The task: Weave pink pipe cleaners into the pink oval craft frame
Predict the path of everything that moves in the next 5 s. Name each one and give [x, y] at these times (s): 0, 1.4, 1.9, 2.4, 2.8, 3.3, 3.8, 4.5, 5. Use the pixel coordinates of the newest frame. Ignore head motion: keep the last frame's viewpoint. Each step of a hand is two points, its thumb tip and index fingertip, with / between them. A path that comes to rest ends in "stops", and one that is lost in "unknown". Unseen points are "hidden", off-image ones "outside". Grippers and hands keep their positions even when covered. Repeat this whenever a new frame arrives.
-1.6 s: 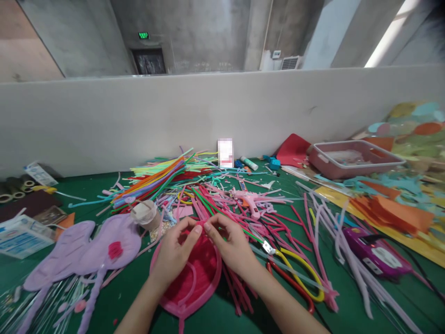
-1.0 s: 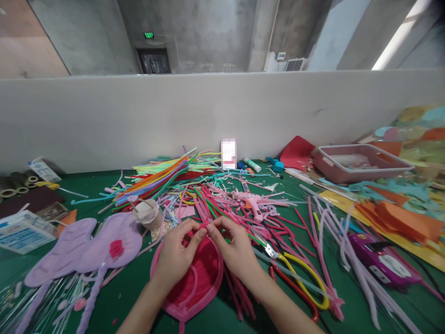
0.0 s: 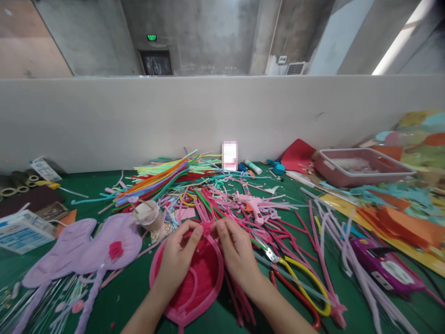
small pink pipe cleaner flower: [207, 228] [205, 232] [206, 231] [204, 227] [208, 230] [206, 232] [207, 232] [216, 225] [206, 230]
left hand: [203, 226]/[203, 238] [204, 229]/[205, 237] [207, 233]/[208, 240] [202, 230]/[203, 234] [208, 232]/[208, 238] [204, 234]/[207, 238] [201, 234]/[206, 239] [211, 233]/[212, 224] [210, 235]/[207, 240]
right hand: [218, 222]/[210, 234] [207, 226]/[206, 234] [206, 227]/[208, 237] [204, 231]/[202, 233] [207, 229]/[207, 232] [206, 230]/[209, 235] [207, 230]/[210, 236] [218, 219]/[218, 225] [212, 229]/[207, 234]

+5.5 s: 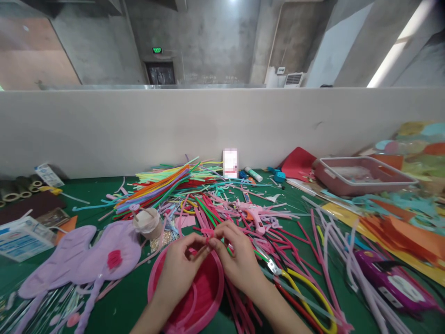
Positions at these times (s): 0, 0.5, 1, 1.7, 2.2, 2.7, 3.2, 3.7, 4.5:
small pink pipe cleaner flower: [208, 238] [212, 239] [211, 238] [211, 235] [190, 228] [195, 229] [194, 227] [193, 230] [193, 231]
red and yellow scissors: [284, 282] [284, 282] [284, 282] [284, 282] [284, 282] [286, 283] [303, 302] [267, 297] [246, 268]
translucent white stick: [290, 289] [290, 289] [290, 289] [290, 289] [282, 287] [266, 266] [260, 241] stops
left hand: [214, 243]/[212, 248] [213, 245]/[213, 240] [209, 239]/[210, 238] [209, 241]/[209, 238] [191, 230]/[192, 227] [195, 229]/[192, 226] [194, 229]/[193, 223] [196, 234]/[192, 226] [193, 234]/[191, 236]
right hand: [213, 238]/[212, 245] [215, 230]/[216, 241] [214, 233]/[211, 241] [214, 236]/[209, 238] [287, 262]/[286, 268] [311, 309]/[289, 292] outside/[286, 289] outside/[250, 277] [254, 281]/[243, 257]

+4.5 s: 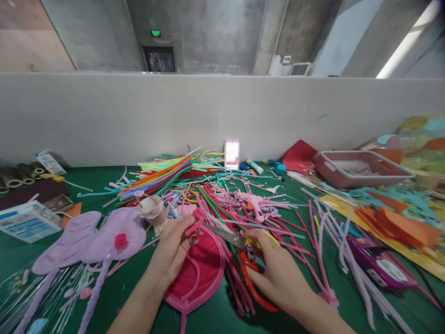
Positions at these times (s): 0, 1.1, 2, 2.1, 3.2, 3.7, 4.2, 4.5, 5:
small pink pipe cleaner flower: [197, 216] [202, 225] [201, 229] [199, 227] [206, 226] [210, 226] [218, 233] [218, 235] [217, 237]
red and yellow scissors: [247, 250] [238, 247] [232, 249] [231, 247] [238, 240] [249, 251] [248, 258] stops
left hand: [197, 219]/[195, 221] [204, 222]/[206, 234] [203, 224]/[204, 235] [201, 223]/[201, 234] [209, 226]/[203, 235] [212, 227]/[207, 231] [219, 231]/[215, 238] [219, 234]/[216, 241] [218, 237]/[216, 245]
right hand: [254, 262]/[244, 240] [232, 247]/[232, 239] [226, 246]/[229, 241] [231, 247]/[228, 239] [228, 239]/[237, 229] [257, 258]/[253, 247] [218, 233]/[220, 242] [219, 235]/[222, 244] [216, 238]/[219, 247]

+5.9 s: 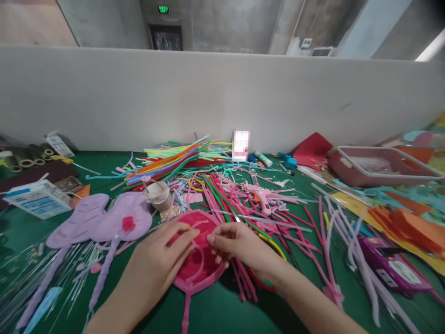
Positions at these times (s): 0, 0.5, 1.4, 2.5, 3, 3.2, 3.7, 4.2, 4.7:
small pink pipe cleaner flower: [208, 241] [202, 262] [202, 263] [206, 262] [190, 277] stops
translucent white stick: [266, 221] [266, 221] [266, 221] [266, 221] [266, 221] [266, 221] [266, 221] [250, 216] [251, 215]
left hand: [189, 243]/[200, 238] [182, 301]/[192, 289] [184, 302]/[190, 281] [188, 309]/[201, 284] [184, 304]/[193, 280] [165, 274]/[174, 259] [203, 218]/[207, 212] unknown
right hand: [204, 239]/[211, 247] [201, 260]/[210, 268] [197, 262]/[209, 268] [209, 260]/[203, 259] unknown

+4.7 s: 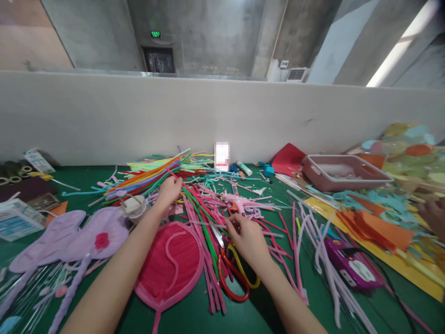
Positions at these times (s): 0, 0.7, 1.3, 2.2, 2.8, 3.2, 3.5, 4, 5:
translucent white stick: [224, 225] [207, 216] [182, 154] [182, 223] [189, 218] [188, 207] [184, 200] [179, 199] [171, 199]
long hot pink pipe cleaner: [185, 189] [122, 168] [126, 179] [104, 207] [114, 212] [137, 196] [153, 185] [157, 184] [160, 184]
left hand: [186, 181]/[183, 178] [134, 163]/[147, 157] [148, 170]/[163, 166] [170, 180]/[173, 183] [175, 182]/[184, 181] [177, 187]/[177, 183] [179, 181]/[171, 186] [169, 182]/[165, 187] [163, 183]/[169, 188]
right hand: [229, 221]/[226, 226] [198, 218]/[197, 219] [179, 155]/[178, 159] [176, 167]/[167, 170] [167, 170]/[162, 168] [163, 172]/[179, 183] [170, 166]/[178, 182] [161, 181]/[171, 183] [161, 179]/[163, 193]

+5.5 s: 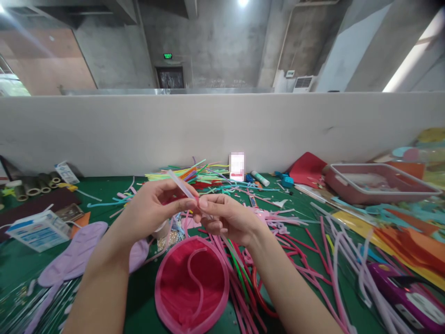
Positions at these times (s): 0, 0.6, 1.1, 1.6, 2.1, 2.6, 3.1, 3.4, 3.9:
translucent white stick: [205, 211] [216, 213] [237, 199] [250, 210] [231, 204] [248, 205] [244, 215] [223, 217] [225, 205]
long hot pink pipe cleaner: [195, 199] [201, 200] [119, 221] [119, 218] [196, 203] [139, 225] [155, 208] [194, 219] [198, 191]
left hand: [201, 201]/[198, 199] [197, 193]/[198, 198] [199, 200]/[200, 205] [190, 210]/[190, 219] [203, 204]/[198, 217] [199, 196]/[200, 200] [193, 211]/[192, 219] [198, 209]/[190, 220] [201, 194]/[199, 202]
right hand: [197, 202]/[199, 214] [200, 203]/[205, 207] [209, 189]/[212, 192] [205, 217]/[201, 224] [204, 203]/[207, 208] [215, 189]/[217, 190] [204, 221]/[204, 227] [197, 224]/[199, 229] [200, 193]/[203, 197]

